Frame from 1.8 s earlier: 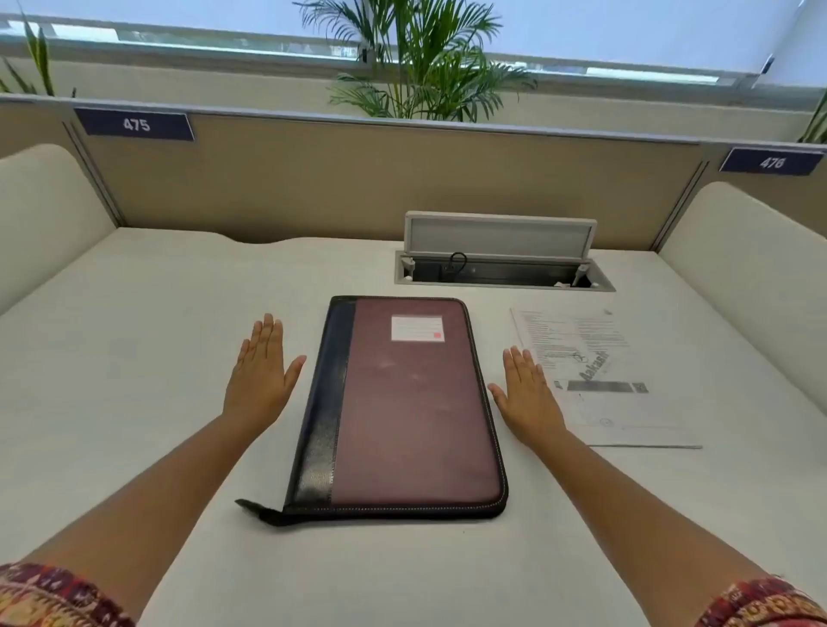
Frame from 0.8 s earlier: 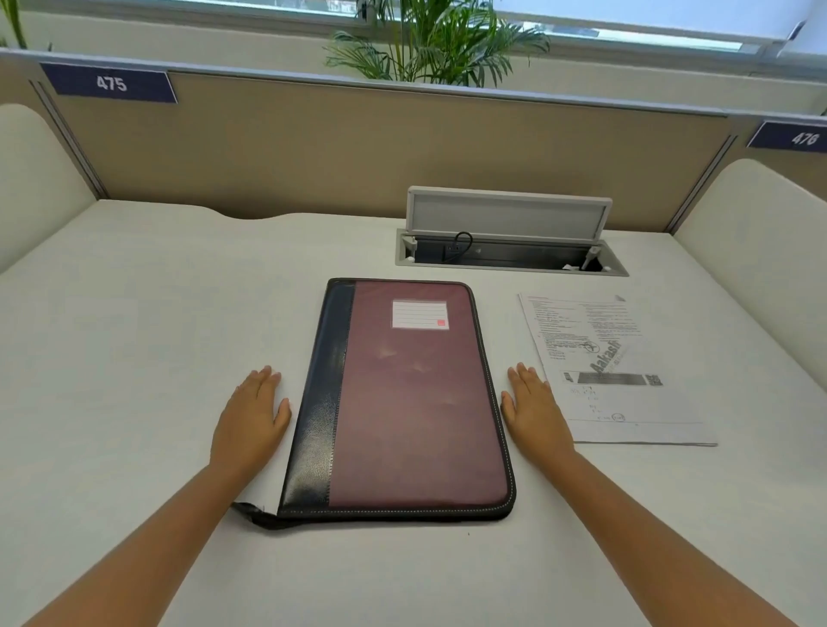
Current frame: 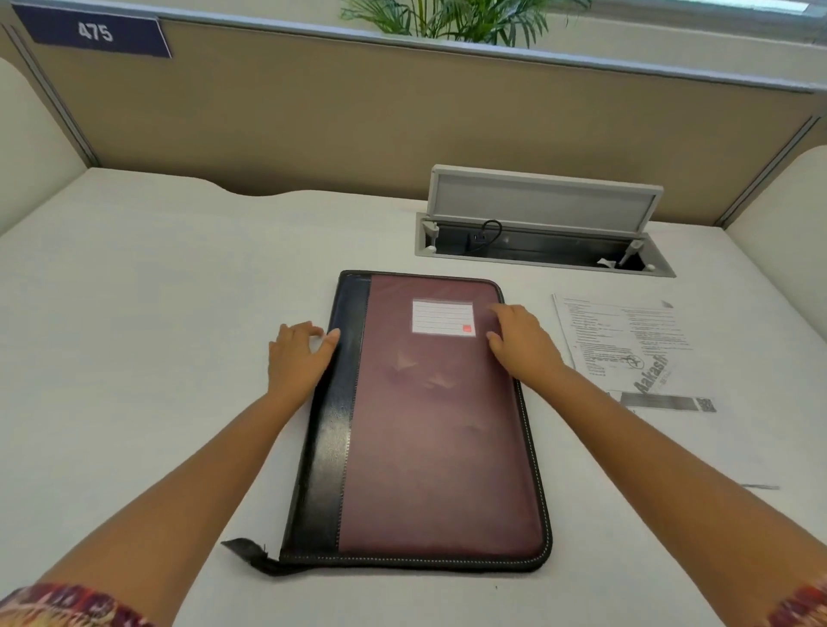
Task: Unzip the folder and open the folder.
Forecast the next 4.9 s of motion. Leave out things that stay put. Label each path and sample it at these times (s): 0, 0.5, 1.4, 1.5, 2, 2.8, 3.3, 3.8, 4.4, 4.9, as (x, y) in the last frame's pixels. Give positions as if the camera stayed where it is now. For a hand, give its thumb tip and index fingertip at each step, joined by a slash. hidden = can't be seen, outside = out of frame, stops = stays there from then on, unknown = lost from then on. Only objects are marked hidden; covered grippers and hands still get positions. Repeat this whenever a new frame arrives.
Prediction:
maroon and black zip folder with clear sleeves: (419, 407) (421, 404) (422, 388) (422, 388) (422, 389) (420, 389) (418, 395) (416, 400) (431, 377) (432, 383)
left hand: (334, 329)/(321, 333) (361, 289)/(337, 272) (360, 289)/(344, 264) (361, 288)/(344, 263) (360, 290)/(343, 264) (353, 290)/(339, 266) (351, 291)/(339, 269) (356, 290)/(344, 269) (444, 509)/(452, 410) (442, 531)/(439, 439)
right hand: (489, 330)/(491, 305) (390, 276)/(390, 264) (376, 271)/(372, 275) (365, 262)/(369, 275) (363, 271)/(352, 270) (420, 274)/(410, 274) (498, 289)/(491, 284) (513, 319)/(510, 313) (517, 286)/(513, 286) (522, 294)/(517, 292)

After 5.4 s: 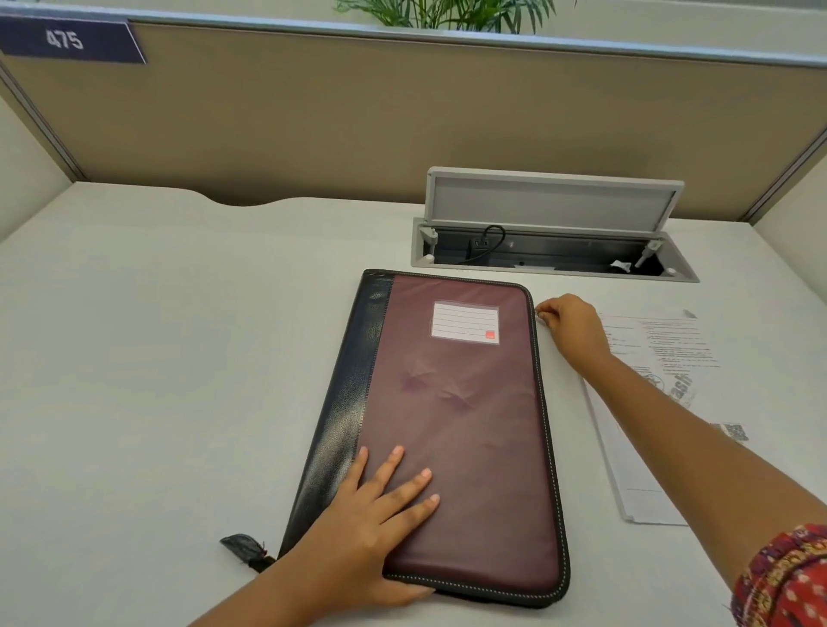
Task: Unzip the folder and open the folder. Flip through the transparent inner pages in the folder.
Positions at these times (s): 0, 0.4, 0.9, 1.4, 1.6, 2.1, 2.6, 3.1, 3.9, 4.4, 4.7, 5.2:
maroon and black zip folder with clear sleeves: (438, 416) (436, 407) (432, 404) (434, 407) (432, 409) (439, 414) (450, 425) (452, 427) (438, 440) (341, 439) (326, 433) (329, 428)
left hand: (436, 590)/(437, 498) (445, 569)/(440, 485) (439, 567)/(435, 484) (438, 565)/(436, 484) (439, 565)/(437, 480) (450, 557)/(450, 467) (467, 557)/(461, 469) (464, 553)/(458, 459) (394, 541)/(352, 447) (244, 529)/(279, 488) (179, 531)/(218, 529) (169, 521)/(220, 553)
right hand: (544, 311)/(538, 311) (544, 345)/(538, 342) (555, 417)/(547, 411) (567, 489)/(556, 483) (569, 525)/(560, 522) (558, 596)/(553, 593) (476, 603)/(479, 601) (412, 612)/(419, 618) outside/(326, 622) (436, 538)/(435, 509) (451, 532)/(448, 476) (452, 531)/(449, 479)

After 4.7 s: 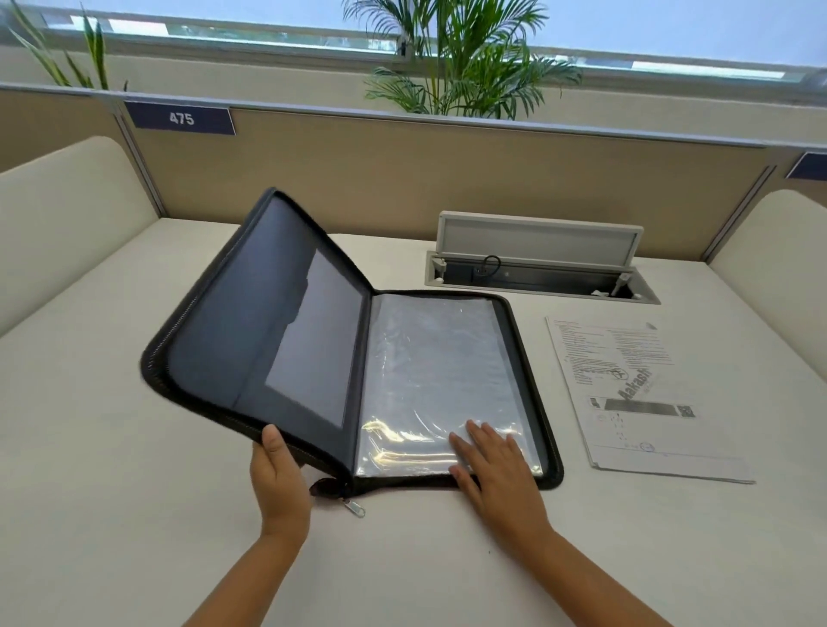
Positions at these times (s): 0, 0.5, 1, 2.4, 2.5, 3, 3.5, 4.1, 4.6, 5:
maroon and black zip folder with clear sleeves: (364, 378) (365, 381) (365, 376) (390, 385) stops
left hand: (265, 428)/(291, 429) (248, 437)/(281, 466) (355, 400)/(349, 427) (292, 388)/(313, 388) (251, 371)/(290, 372) (244, 390)/(266, 395) (245, 398)/(258, 399) (252, 401)/(260, 401) (248, 387)/(249, 387) (212, 380)/(252, 395)
right hand: (454, 464)/(452, 426) (454, 465)/(452, 429) (452, 447)/(473, 407) (303, 446)/(305, 386) (348, 439)/(360, 380) (472, 454)/(491, 419) (484, 444)/(504, 414) (464, 450)/(501, 426) (330, 444)/(329, 411) (421, 428)/(408, 415)

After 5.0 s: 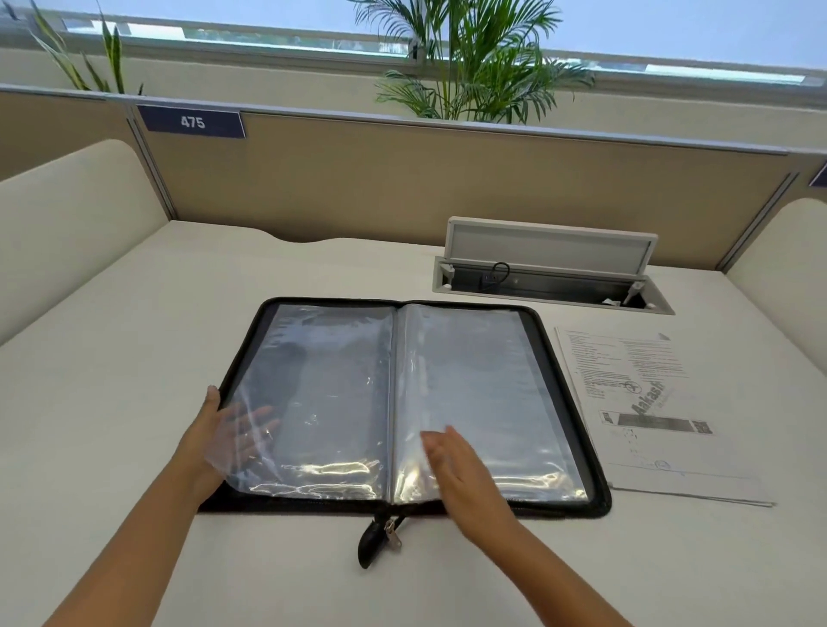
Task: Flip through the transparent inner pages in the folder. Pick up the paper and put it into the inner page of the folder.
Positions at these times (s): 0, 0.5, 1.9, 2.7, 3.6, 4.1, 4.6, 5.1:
maroon and black zip folder with clear sleeves: (394, 398) (395, 400) (396, 400) (374, 417) (368, 418) stops
stack of printed paper sheets: (653, 408) (653, 408) (653, 408) (653, 408) (653, 408) (662, 406) (672, 419) (677, 414)
left hand: (217, 386)/(258, 401) (273, 381)/(239, 349) (279, 462)/(298, 450) (214, 487)/(188, 472) (523, 441)/(535, 417) (617, 437)/(597, 432) (616, 429)/(625, 432) (608, 432)/(580, 434)
right hand: (428, 444)/(414, 428) (477, 465)/(503, 438) (451, 451)/(459, 414) (435, 480)/(440, 441) (611, 428)/(625, 412) (686, 444)/(735, 429) (719, 431)/(735, 451) (753, 456)/(728, 443)

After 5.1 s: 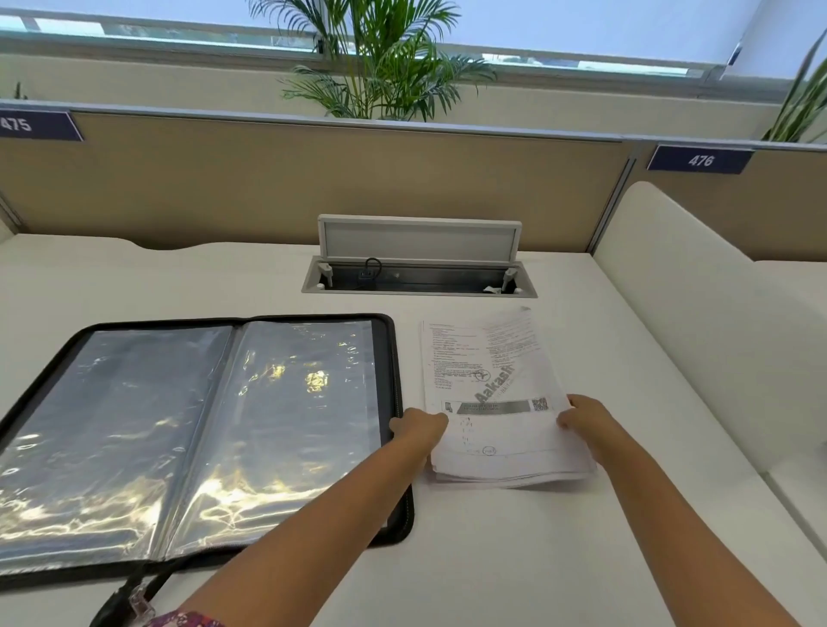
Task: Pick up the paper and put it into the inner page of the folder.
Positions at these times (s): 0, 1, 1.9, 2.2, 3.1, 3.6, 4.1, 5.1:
maroon and black zip folder with clear sleeves: (207, 432) (207, 432) (207, 432) (207, 432) (230, 457) (232, 466) (243, 462) (240, 460)
stack of printed paper sheets: (498, 393) (530, 341) (521, 347) (514, 340) (435, 355) (440, 363) (433, 356) (404, 259)
left hand: (437, 417)/(421, 422) (457, 330)/(446, 322) (432, 341)/(435, 337) (357, 357)/(360, 341) (294, 414)/(292, 384) (297, 387)/(295, 352) (312, 389)/(303, 338) (299, 365)/(306, 356)
right hand: (568, 425)/(550, 415) (581, 357)/(588, 341) (585, 368)/(569, 366) (572, 366)/(558, 351) (487, 389)/(480, 368) (483, 406)/(474, 393) (479, 399)/(471, 389) (436, 306)/(432, 289)

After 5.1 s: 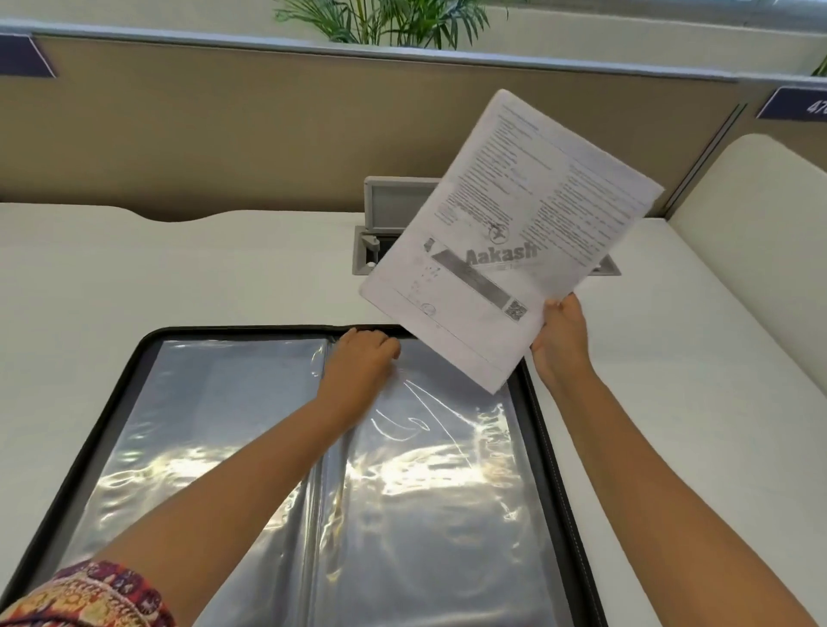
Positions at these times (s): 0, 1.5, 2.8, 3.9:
maroon and black zip folder with clear sleeves: (319, 485) (325, 454) stops
stack of printed paper sheets: (505, 243) (436, 234) (424, 237) (426, 242)
left hand: (375, 371)/(384, 361) (378, 345)/(371, 340) (371, 334)/(366, 326) (341, 318)/(342, 323)
right hand: (544, 300)/(539, 279) (492, 255)/(478, 241) (491, 249)/(473, 233) (491, 252)/(475, 235)

